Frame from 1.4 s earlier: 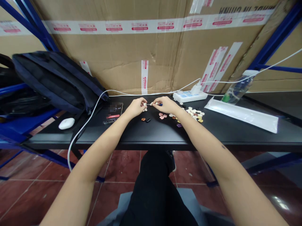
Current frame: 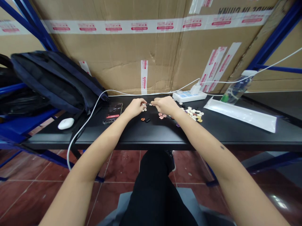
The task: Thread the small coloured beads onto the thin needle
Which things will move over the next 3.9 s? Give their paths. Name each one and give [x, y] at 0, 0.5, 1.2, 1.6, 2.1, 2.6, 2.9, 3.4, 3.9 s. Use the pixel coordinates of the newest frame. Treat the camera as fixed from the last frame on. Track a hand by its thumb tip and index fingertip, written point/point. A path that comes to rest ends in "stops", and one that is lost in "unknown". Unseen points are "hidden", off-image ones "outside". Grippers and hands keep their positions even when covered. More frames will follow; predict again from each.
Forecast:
thin needle: [149, 104] [149, 104] [149, 104] [149, 104] [151, 97] stops
left hand: [145, 107]/[147, 105] [144, 107]/[148, 105] [145, 106]/[148, 104] [145, 107]/[147, 104] [144, 107]/[148, 102] [151, 108]/[151, 105] [151, 107]/[153, 105] [150, 105]/[151, 103] [137, 107]/[138, 106]

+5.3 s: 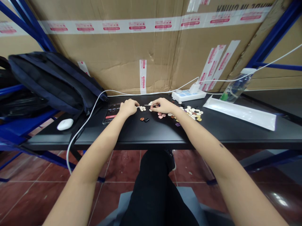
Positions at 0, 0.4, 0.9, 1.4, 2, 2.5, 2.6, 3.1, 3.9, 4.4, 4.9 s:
thin needle: [148, 105] [148, 105] [151, 106] [152, 102] [155, 104] [152, 104] [152, 104] [149, 105] [148, 106] [149, 103] [151, 101]
left hand: [135, 108]/[139, 107] [135, 107]/[138, 107] [135, 107]/[138, 107] [137, 107]/[140, 106] [139, 107]/[141, 107] [140, 107]/[141, 107] [140, 107]/[141, 107] [140, 106]/[141, 107] [142, 106]/[143, 106] [145, 107]/[147, 107] [151, 107]/[152, 104]
right hand: [152, 110]/[151, 111] [152, 109]/[152, 111] [152, 110]/[148, 110] [156, 105]/[154, 103] [157, 106]/[154, 106] [157, 107]/[151, 104] [157, 107]/[152, 106] [156, 108]/[152, 107] [152, 110]/[150, 108] [151, 105]/[151, 106] [148, 105]/[153, 107]

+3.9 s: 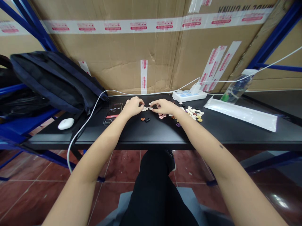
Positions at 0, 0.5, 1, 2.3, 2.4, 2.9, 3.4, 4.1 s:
left hand: [142, 106]/[144, 106] [146, 107]/[147, 107] [152, 107]/[153, 104] [146, 104]/[146, 100] [145, 104]/[146, 101] stops
right hand: [153, 110]/[150, 108] [152, 105]/[152, 106] [148, 105]/[153, 107] [152, 104]/[151, 104] [153, 105]/[150, 105] [155, 104]/[151, 104] [155, 103]/[150, 103] [156, 101]/[152, 102]

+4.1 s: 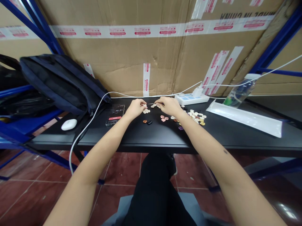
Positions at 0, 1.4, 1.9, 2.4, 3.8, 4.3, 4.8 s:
thin needle: [151, 104] [153, 100] [154, 101] [153, 106] [153, 109] [152, 110] hidden
small white bead: [144, 105] [152, 106] hidden hidden hidden hidden hidden
left hand: [146, 108]/[147, 106] [152, 107]/[153, 105] [137, 106]/[139, 105] [137, 110]/[139, 109] [139, 108]/[143, 109] [143, 110]/[146, 110] [149, 110]/[152, 110]
right hand: [158, 104]/[155, 104] [154, 105]/[156, 107] [155, 105]/[156, 107] [155, 110]/[156, 111] [156, 113]/[153, 112] [155, 113]/[151, 111] [158, 110]/[156, 109]

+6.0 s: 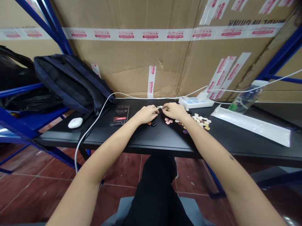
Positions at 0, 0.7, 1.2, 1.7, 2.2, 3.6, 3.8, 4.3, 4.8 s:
thin needle: hidden hidden hidden hidden hidden [160, 103] [160, 102] [161, 104] [162, 109]
left hand: [157, 114]/[159, 115] [166, 115]/[164, 116] [166, 117]/[165, 119] [166, 118]/[166, 120] [164, 117]/[164, 119] [159, 108]/[162, 110] [160, 111]/[164, 108] [160, 113]/[161, 110] [158, 111]/[158, 109]
right hand: [164, 110]/[162, 109] [166, 112]/[164, 109] [167, 113]/[168, 111] [169, 115]/[168, 113] [170, 112]/[169, 111] [158, 106]/[161, 112] [159, 105]/[162, 112] [164, 106]/[163, 110] [166, 110]/[165, 112]

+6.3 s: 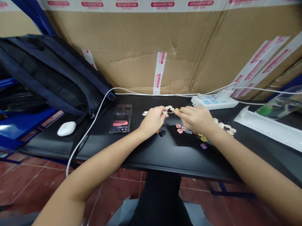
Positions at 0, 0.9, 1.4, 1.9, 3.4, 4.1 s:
thin needle: [171, 112] [170, 114] [170, 114] [170, 115] [172, 107] [174, 104]
left hand: [166, 115]/[169, 113] [165, 116]/[170, 113] [164, 115]/[170, 113] [164, 117]/[170, 114] [172, 118]/[176, 113] [173, 116]/[174, 111]
right hand: [182, 115]/[174, 114] [182, 116]/[173, 114] [180, 117]/[173, 114] [182, 117]/[173, 115] [172, 113]/[172, 116] [174, 111]/[173, 114]

